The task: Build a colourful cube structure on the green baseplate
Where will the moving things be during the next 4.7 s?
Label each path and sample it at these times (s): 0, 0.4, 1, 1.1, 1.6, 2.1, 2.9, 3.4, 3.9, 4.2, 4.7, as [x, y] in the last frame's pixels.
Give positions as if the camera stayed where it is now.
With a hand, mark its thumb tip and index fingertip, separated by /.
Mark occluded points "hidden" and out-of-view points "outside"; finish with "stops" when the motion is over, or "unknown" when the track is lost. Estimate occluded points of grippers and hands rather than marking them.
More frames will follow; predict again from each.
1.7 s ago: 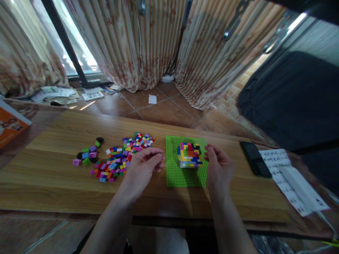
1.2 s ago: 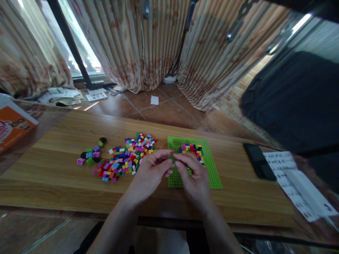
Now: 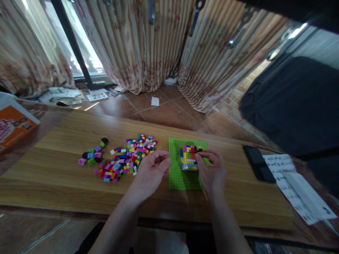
small teal brick: hidden hidden hidden hidden hidden [132, 196] [192, 155] [196, 154] stops
left hand: [173, 159]/[172, 156] [172, 161]/[171, 157] [172, 161]/[171, 157] [172, 161]/[171, 157] [161, 151]/[160, 148] [114, 140]/[114, 137] [136, 143]/[134, 140] [140, 145]/[137, 142] stops
right hand: [198, 153]/[198, 155] [197, 153]/[198, 153] [196, 152]/[201, 152] [196, 152]/[201, 152] [206, 151]/[208, 151] [133, 198]/[130, 196] [194, 158]/[192, 155] [200, 156]/[197, 154] stops

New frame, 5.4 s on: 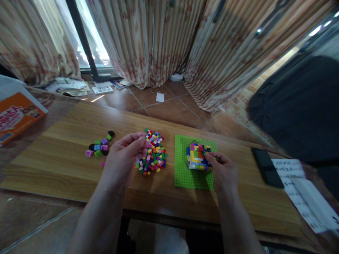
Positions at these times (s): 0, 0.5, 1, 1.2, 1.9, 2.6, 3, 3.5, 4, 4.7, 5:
small red brick: hidden hidden hidden hidden [163, 165] [168, 159] [204, 149] [201, 150] stops
right hand: [205, 153]/[208, 155] [204, 153]/[208, 155] [190, 162]/[188, 162] [171, 170]/[166, 169] [165, 168]/[163, 168] [176, 163]/[169, 161] [209, 152]/[203, 151] [204, 151]/[198, 152] [204, 149]/[204, 150] [203, 147]/[207, 148] [220, 147]/[218, 150]

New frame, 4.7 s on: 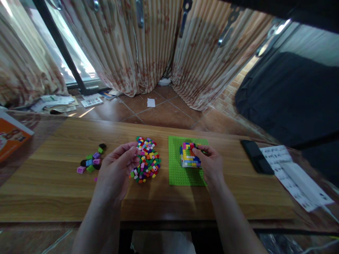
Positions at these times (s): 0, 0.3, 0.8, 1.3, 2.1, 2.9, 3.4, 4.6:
small dark purple brick: hidden hidden hidden [158, 167] [190, 150] [192, 150] [192, 151] [193, 148]
right hand: [193, 148]/[198, 148] [208, 145]/[208, 148] [168, 166]/[165, 166] [160, 169]/[158, 169] [194, 155]/[191, 152] [196, 152]/[193, 152] [195, 153]/[192, 153] [193, 146]/[198, 144]

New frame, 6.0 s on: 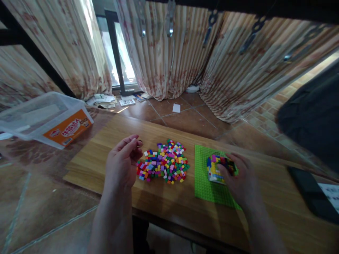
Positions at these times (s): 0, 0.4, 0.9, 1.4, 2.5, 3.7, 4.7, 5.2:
small pink brick: hidden hidden [165, 156] [230, 154] [235, 166] [229, 164] stops
left hand: [141, 141]/[138, 137] [139, 141]/[137, 138] [138, 141]/[136, 138] [170, 146]/[167, 145] [222, 166]/[224, 165] [215, 163]/[219, 162] [218, 163]/[218, 157] [218, 162]/[217, 156]
right hand: [218, 164]/[223, 155] [180, 162]/[177, 156] [168, 156]/[167, 158] [232, 156]/[229, 151] [235, 165]/[227, 166] [252, 169]/[243, 171] [242, 171]/[233, 168] [228, 170]/[224, 163]

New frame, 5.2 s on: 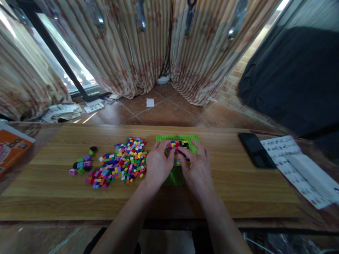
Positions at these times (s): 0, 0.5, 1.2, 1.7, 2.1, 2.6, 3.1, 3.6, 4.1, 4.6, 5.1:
green baseplate with colourful brick cube: [179, 159] [181, 159] [180, 158] [179, 159] [180, 159] [178, 166] stops
small pink brick: [175, 149] [175, 148] [175, 148] [172, 156] stops
left hand: [173, 149]/[172, 143] [172, 146]/[171, 142] [173, 145]/[171, 142] [158, 139]/[158, 138] [112, 146]/[116, 143] [112, 161]/[116, 159] [116, 162]/[121, 160] [132, 155]/[134, 154] [109, 151]/[113, 150] [100, 171]/[106, 165] [107, 169]/[109, 165]
right hand: [180, 154]/[178, 148] [180, 154]/[179, 148] [180, 154]/[177, 147] [185, 152]/[187, 143] [178, 154]/[182, 143] [174, 156]/[175, 150] [177, 151]/[176, 150] [184, 149]/[181, 150] stops

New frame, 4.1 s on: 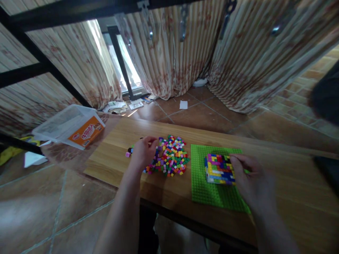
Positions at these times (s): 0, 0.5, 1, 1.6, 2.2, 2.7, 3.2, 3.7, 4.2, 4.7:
small blue brick: hidden hidden hidden [151, 147] [184, 141] [221, 161] [225, 161] [222, 161] [239, 157] [237, 159]
small white and orange brick piece: hidden hidden hidden [148, 146] [179, 142] [213, 161] [217, 162] [215, 160] [208, 152] hidden
left hand: [156, 143]/[158, 142] [146, 158]/[151, 154] [152, 157]/[152, 154] [144, 149]/[148, 142] [182, 146]/[182, 144] [223, 166]/[222, 164] [224, 166]/[225, 164] [221, 164]/[223, 163] [212, 154]/[210, 152] [211, 157]/[208, 162]
right hand: [233, 158]/[228, 158] [232, 159]/[229, 159] [231, 160]/[228, 159] [229, 159]/[226, 158] [233, 157]/[229, 154] [218, 163]/[215, 159] [223, 164]/[219, 160] [221, 161]/[217, 159] [241, 159]/[240, 154] [234, 160]/[231, 154]

